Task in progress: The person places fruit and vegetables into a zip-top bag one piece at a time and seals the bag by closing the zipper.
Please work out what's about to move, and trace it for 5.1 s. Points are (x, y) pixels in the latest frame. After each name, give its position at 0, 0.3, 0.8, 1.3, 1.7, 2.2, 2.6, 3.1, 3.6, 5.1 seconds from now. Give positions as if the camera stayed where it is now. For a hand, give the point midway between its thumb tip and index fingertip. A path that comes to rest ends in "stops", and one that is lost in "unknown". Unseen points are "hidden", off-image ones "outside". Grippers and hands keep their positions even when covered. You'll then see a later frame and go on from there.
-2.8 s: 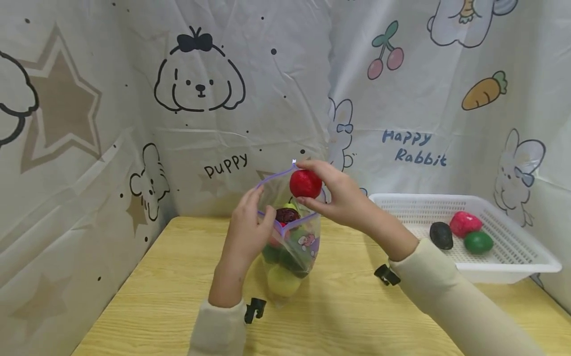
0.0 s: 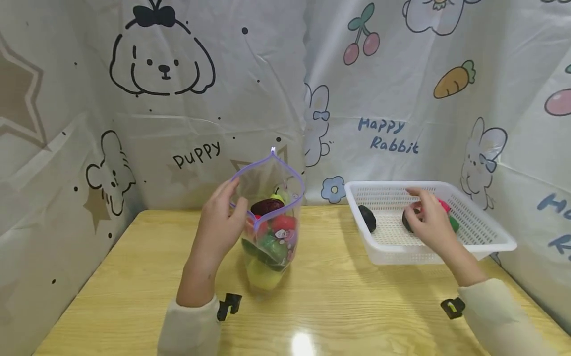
dark avocado: (410, 220) (412, 219) (411, 217) (407, 225) (404, 231) (406, 231) (406, 231) (411, 227) (385, 180) (272, 214)
right hand: (391, 201) (402, 216) (398, 219) unknown

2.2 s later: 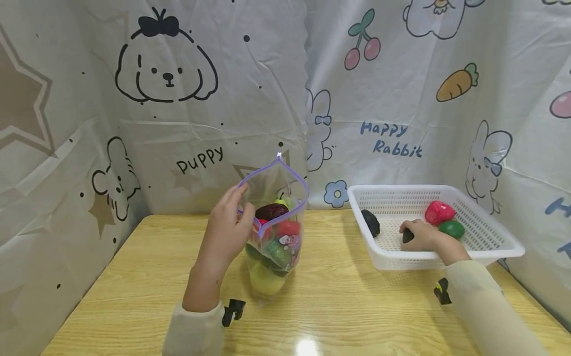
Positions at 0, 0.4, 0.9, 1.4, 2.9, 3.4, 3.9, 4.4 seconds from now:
dark avocado: (410, 235) (410, 236) (415, 231) (387, 184) (272, 215) stops
left hand: (244, 192) (244, 193) (243, 192) (243, 192) (242, 191) (242, 191) (248, 190) (256, 193)
right hand: (392, 239) (393, 240) (394, 229) (363, 184) (276, 182) (299, 194) (285, 192) (287, 189)

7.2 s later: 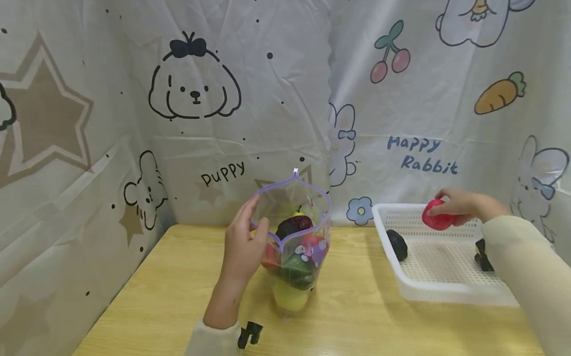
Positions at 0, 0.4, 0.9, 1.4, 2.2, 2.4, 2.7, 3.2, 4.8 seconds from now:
red bell pepper: (439, 215) (384, 181) (323, 185) (309, 196) (309, 216) (308, 216) (295, 211) stops
left hand: (258, 204) (264, 205) (265, 205) (267, 207) (267, 208) (268, 208) (267, 207) (271, 204) (271, 224)
right hand: (419, 207) (370, 178) (311, 182) (298, 195) (317, 209) (315, 212) (301, 207) (315, 204) unknown

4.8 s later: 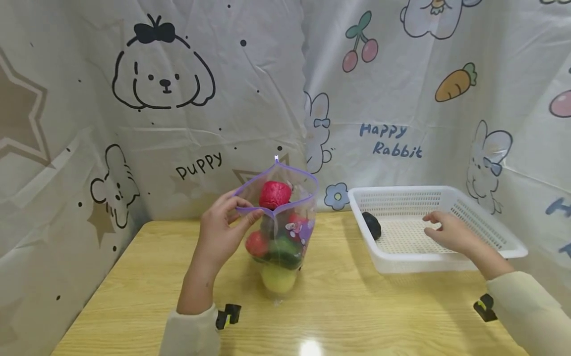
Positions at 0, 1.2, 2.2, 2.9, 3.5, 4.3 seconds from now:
dark avocado: (372, 225) (372, 228) (381, 209) (308, 166) (296, 178) (305, 206)
left hand: (252, 212) (253, 214) (254, 212) (252, 200) stops

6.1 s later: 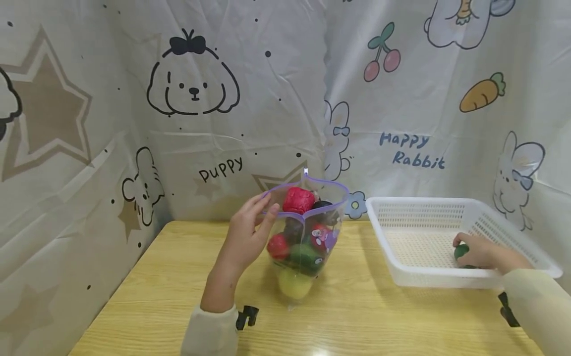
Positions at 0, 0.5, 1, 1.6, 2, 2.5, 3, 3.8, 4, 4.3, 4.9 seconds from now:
clear zip-top bag with purple zipper: (302, 240) (302, 241) (301, 242) (299, 247) (298, 245) (297, 247) (297, 247) (305, 252) (309, 251) (316, 254) (309, 254)
small red apple: (321, 236) (321, 236) (321, 236) (321, 236) (321, 236) (321, 236) (321, 236) (328, 243) (329, 239) (340, 241) (321, 234)
dark avocado: (294, 229) (294, 229) (294, 229) (294, 229) (294, 229) (294, 229) (294, 229) (308, 245) (313, 245) (323, 240) (317, 255)
red bell pepper: (299, 201) (299, 201) (299, 201) (299, 201) (299, 201) (299, 201) (299, 201) (305, 213) (303, 210) (315, 208) (284, 252)
dark avocado: (323, 211) (323, 211) (323, 211) (323, 211) (323, 211) (323, 211) (323, 211) (327, 219) (327, 215) (337, 218) (297, 223)
green lime: (463, 254) (456, 238) (390, 199) (320, 183) (313, 185) (306, 197) (280, 214) (289, 231) (293, 234) (305, 226) (310, 272)
right hand: (443, 252) (433, 236) (370, 197) (303, 187) (296, 190) (292, 196) (309, 209) (319, 234) (334, 228) (346, 221) (337, 225)

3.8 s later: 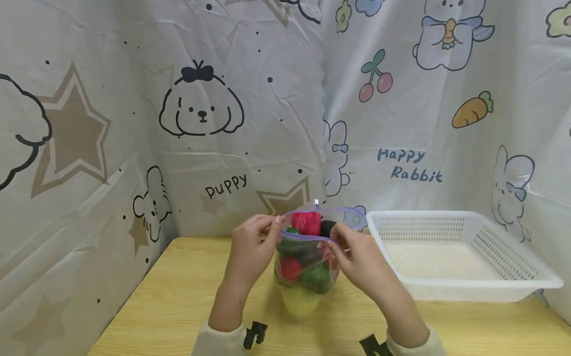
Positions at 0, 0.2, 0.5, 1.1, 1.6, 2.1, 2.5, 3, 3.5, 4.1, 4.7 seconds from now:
clear zip-top bag with purple zipper: (306, 260) (310, 259) (318, 263) (310, 263) (317, 255) (320, 259) (321, 257) (320, 255) (323, 259) (323, 262) (319, 265)
small red apple: (327, 250) (328, 246) (339, 249) (319, 242) (326, 237) (336, 233) (337, 235) hidden hidden hidden hidden
dark avocado: (310, 254) (313, 254) (323, 250) (317, 263) (330, 254) hidden hidden hidden hidden hidden hidden
red bell pepper: (306, 223) (304, 221) (316, 220) (287, 263) (296, 256) (292, 245) (293, 246) (295, 256) (299, 264) stops
dark avocado: (327, 229) (327, 226) (337, 229) (299, 234) (306, 228) (310, 229) (318, 224) hidden hidden hidden hidden
green lime: (291, 240) (294, 243) (306, 236) (311, 281) (324, 280) (323, 245) (324, 250) hidden hidden (324, 284) (322, 279)
left hand: (277, 219) (276, 216) (266, 216) (275, 220) (281, 232) (266, 225) (269, 225) (280, 229) (286, 241) (276, 243) (296, 237)
right hand: (320, 243) (334, 237) (346, 230) (336, 234) (352, 224) (374, 218) (371, 216) (295, 232) (291, 240) (303, 237) (304, 238)

